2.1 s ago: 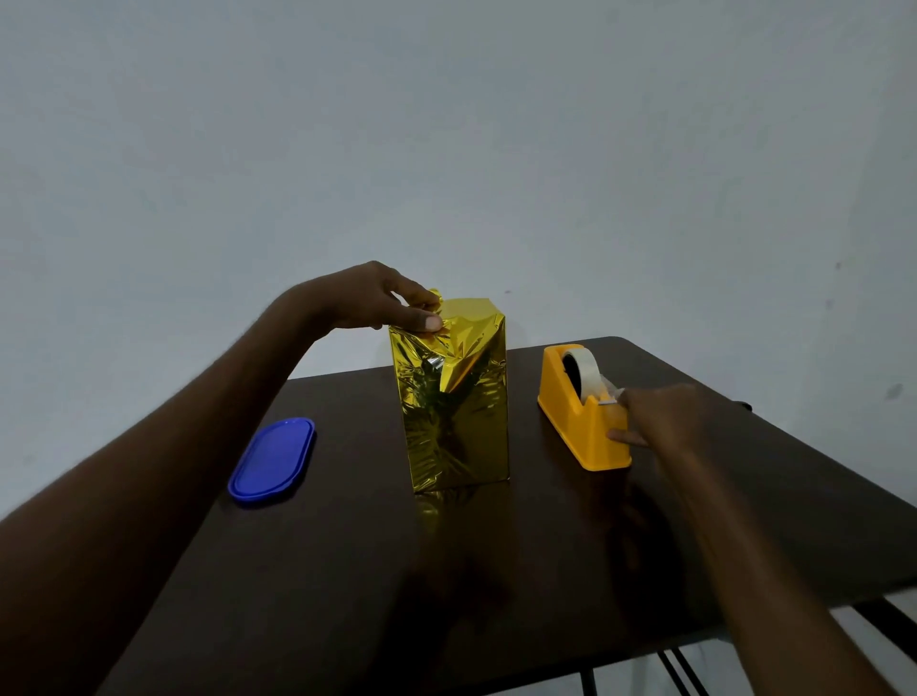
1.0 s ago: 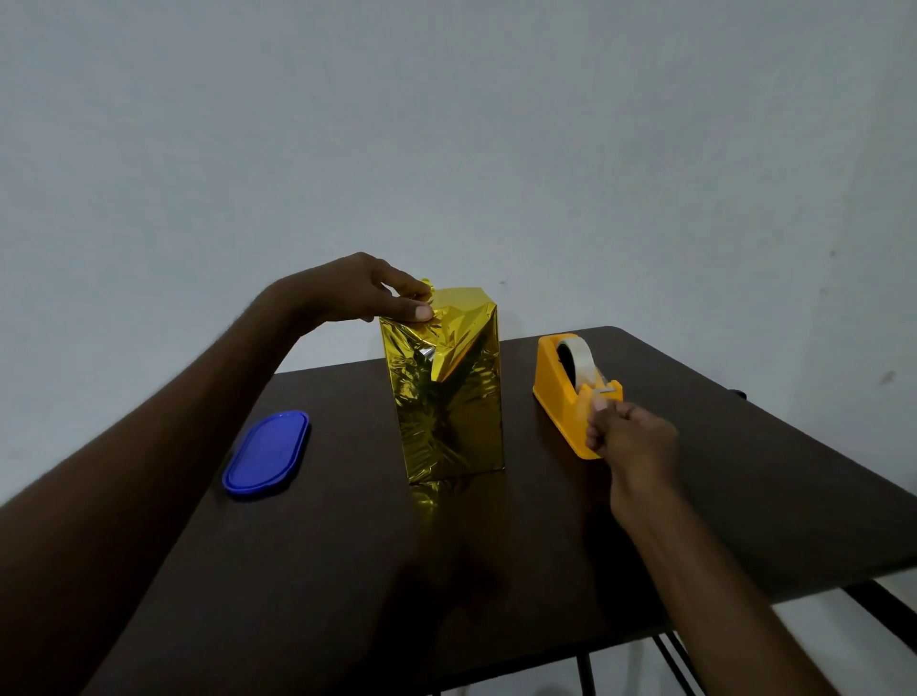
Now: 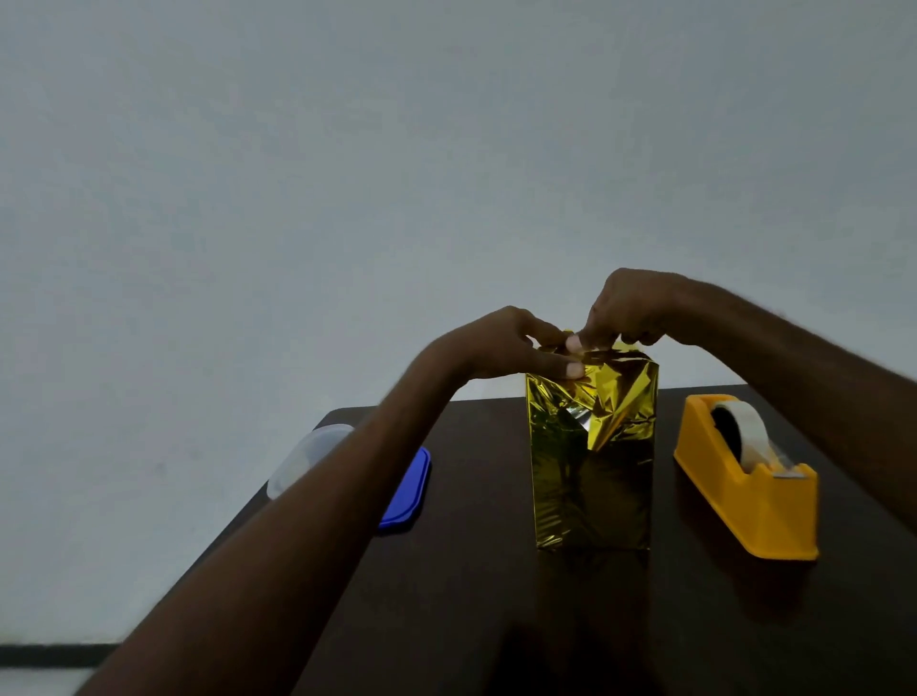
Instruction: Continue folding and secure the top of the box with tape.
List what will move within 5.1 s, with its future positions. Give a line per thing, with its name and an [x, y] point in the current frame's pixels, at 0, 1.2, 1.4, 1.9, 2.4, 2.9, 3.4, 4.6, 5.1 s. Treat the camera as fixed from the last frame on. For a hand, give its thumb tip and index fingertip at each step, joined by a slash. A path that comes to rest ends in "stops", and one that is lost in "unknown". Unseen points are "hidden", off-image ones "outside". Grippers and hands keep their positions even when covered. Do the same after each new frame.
left hand: [575, 364]/[577, 349] [570, 366]/[568, 340] [574, 362]/[573, 340] [590, 329]/[584, 335] [575, 299]/[574, 296] [569, 302]/[564, 304] [534, 285]/[534, 271] [568, 310]/[561, 309] [566, 304]/[558, 311]
right hand: [564, 342]/[597, 344] [592, 346]/[597, 363] [637, 335]/[621, 328] [621, 352]/[624, 353] [623, 346]/[629, 350] [619, 339]/[626, 349] [571, 295]/[575, 294] [570, 280]/[575, 294] [569, 279]/[576, 291]

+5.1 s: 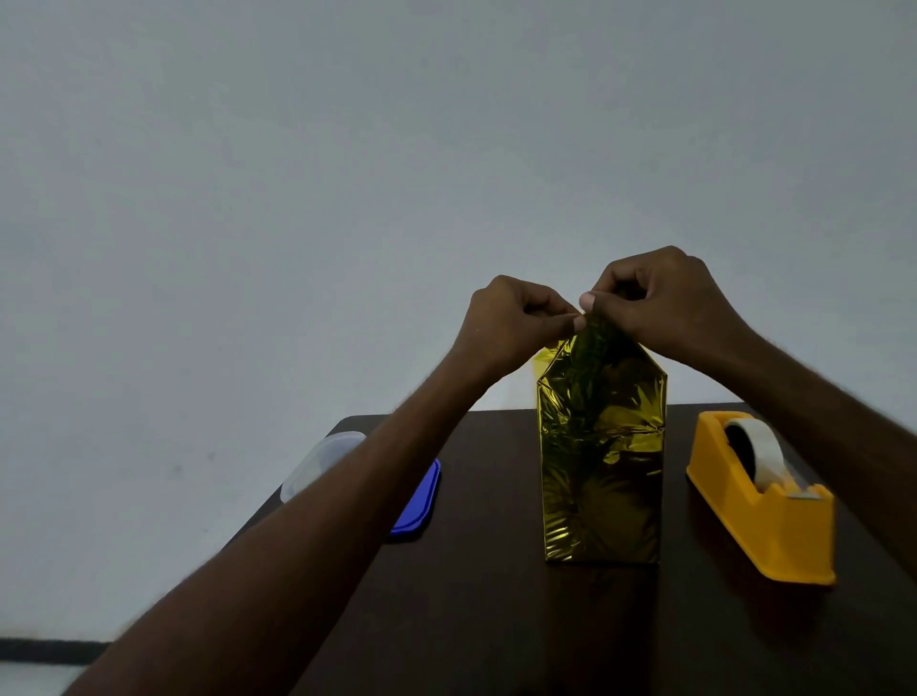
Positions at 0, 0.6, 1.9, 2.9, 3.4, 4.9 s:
left hand: [580, 318]/[571, 325] [580, 316]/[576, 323] [567, 330]/[564, 336] [574, 346]/[571, 348] [572, 354]/[582, 348] [613, 397]/[595, 350]
right hand: [582, 293]/[590, 305] [614, 317]/[616, 322] [625, 351]/[623, 355] [630, 358]/[626, 347] [633, 359]/[610, 357] [634, 354]/[600, 352]

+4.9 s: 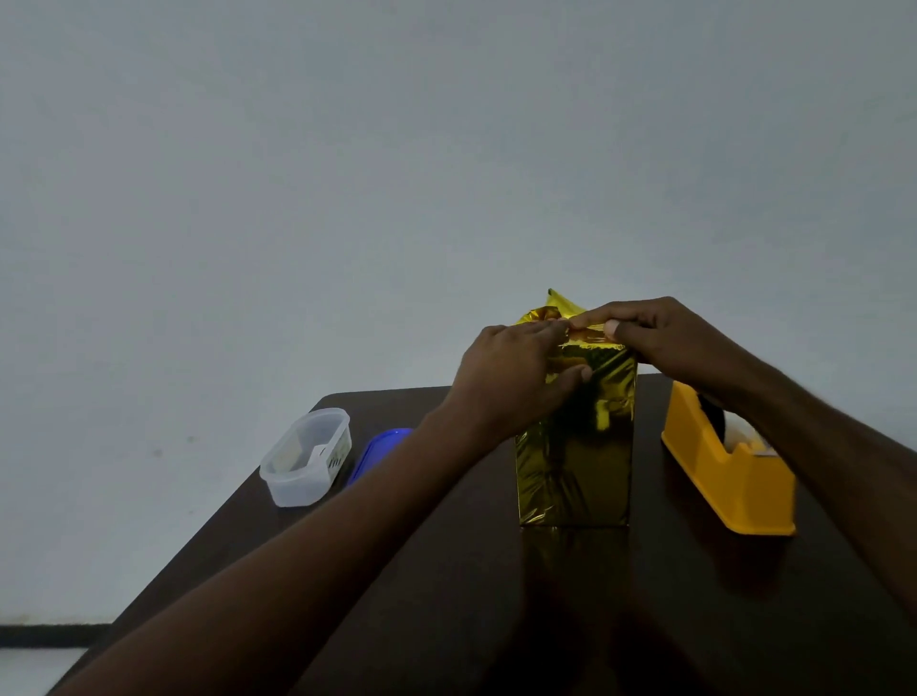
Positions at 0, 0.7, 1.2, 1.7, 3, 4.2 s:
piece of clear tape: hidden hidden hidden hidden [775, 473] [582, 329]
right hand: [609, 321]/[576, 320] [755, 431]/[783, 429] [743, 412]/[762, 421] [793, 433]/[797, 443] [775, 476]/[776, 483] [575, 320]/[606, 326]

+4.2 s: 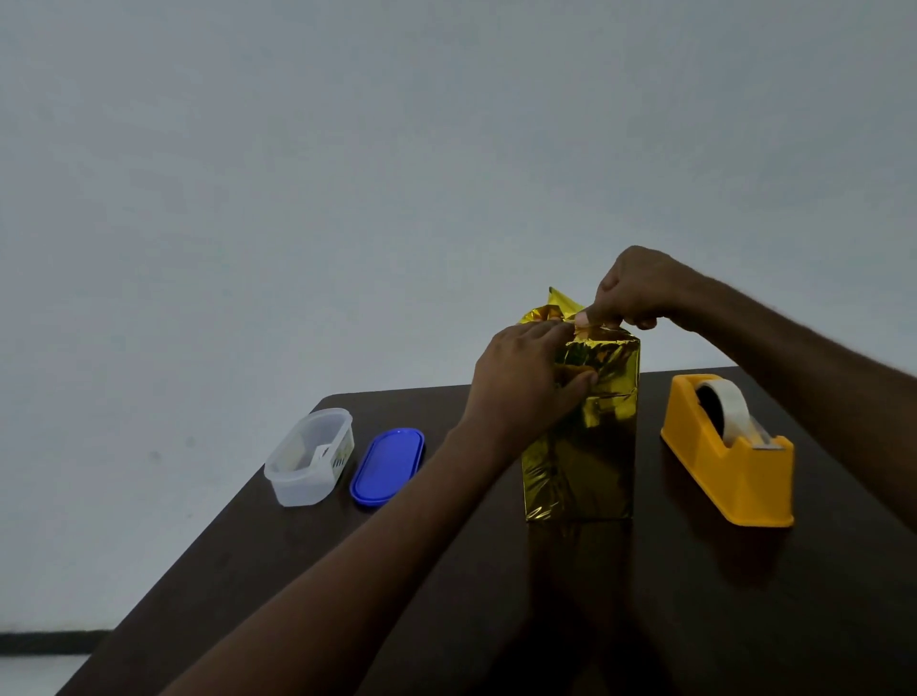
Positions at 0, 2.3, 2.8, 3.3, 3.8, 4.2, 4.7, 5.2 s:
piece of clear tape: hidden hidden hidden [772, 461] [772, 478] [691, 315] [546, 302] [538, 318]
right hand: [577, 319]/[607, 325] [754, 424]/[760, 419] [783, 455]/[775, 465] [778, 463]/[774, 470] [777, 481]/[769, 488] [698, 313]/[694, 318] [541, 304]/[548, 302] [532, 330]/[537, 316]

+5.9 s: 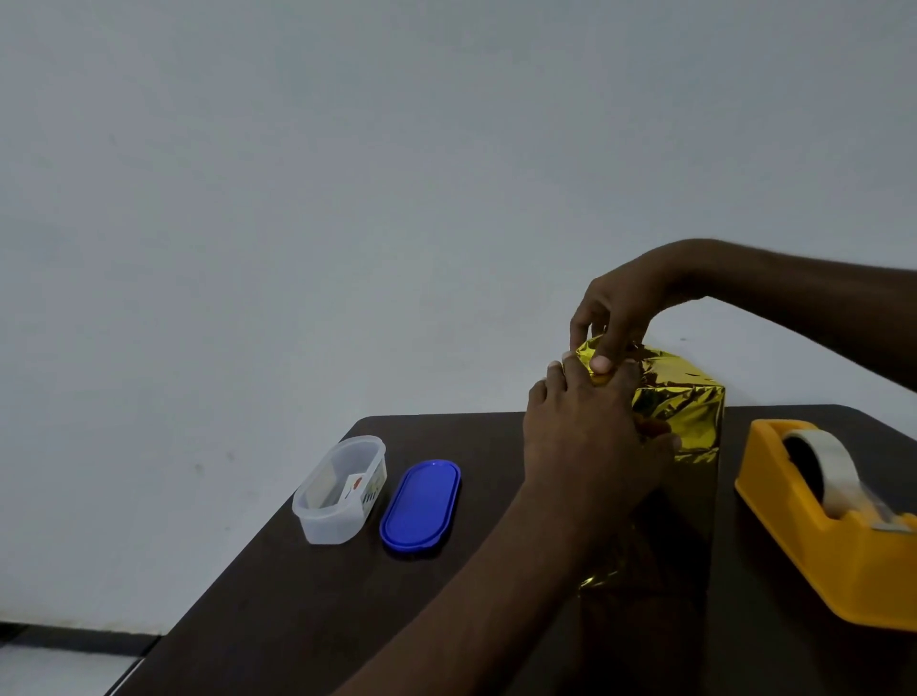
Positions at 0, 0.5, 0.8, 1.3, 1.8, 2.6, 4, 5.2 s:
gold foil-wrapped box: [653, 468] [651, 468] [652, 468] [651, 468] [647, 466] [637, 472] [632, 477] [626, 484]
left hand: [677, 429]/[633, 353] [675, 434]/[634, 357] [676, 438]/[633, 359] [675, 436]/[632, 353] [672, 437]/[629, 352] [601, 357]/[577, 343] [635, 326]/[631, 318] [621, 339]/[616, 339]
right hand: [600, 368]/[583, 361] [583, 373]/[589, 383] [588, 361]/[589, 372] [606, 371]/[592, 366] [623, 340]/[611, 332] [641, 392]/[631, 370] [681, 410]/[642, 388] [662, 371]/[632, 364]

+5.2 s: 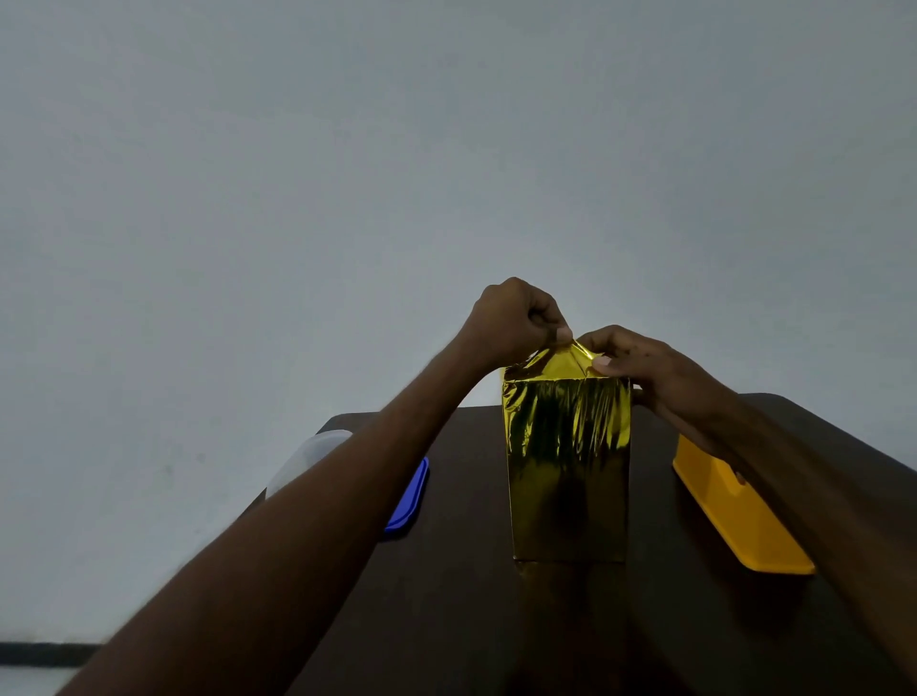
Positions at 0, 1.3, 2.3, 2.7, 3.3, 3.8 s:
gold foil-wrapped box: [567, 459] [568, 465] [568, 463] [575, 461] [586, 460] [589, 460]
left hand: [564, 332]/[560, 333] [563, 353]/[562, 348] [576, 387]/[560, 345] [583, 384]/[564, 344] [595, 381]/[577, 343] [599, 382]/[578, 344]
right hand: [595, 359]/[573, 354] [590, 351]/[577, 353] [616, 347]/[588, 354] [720, 436]/[744, 438] [746, 455]/[772, 463] [802, 497]/[793, 516]

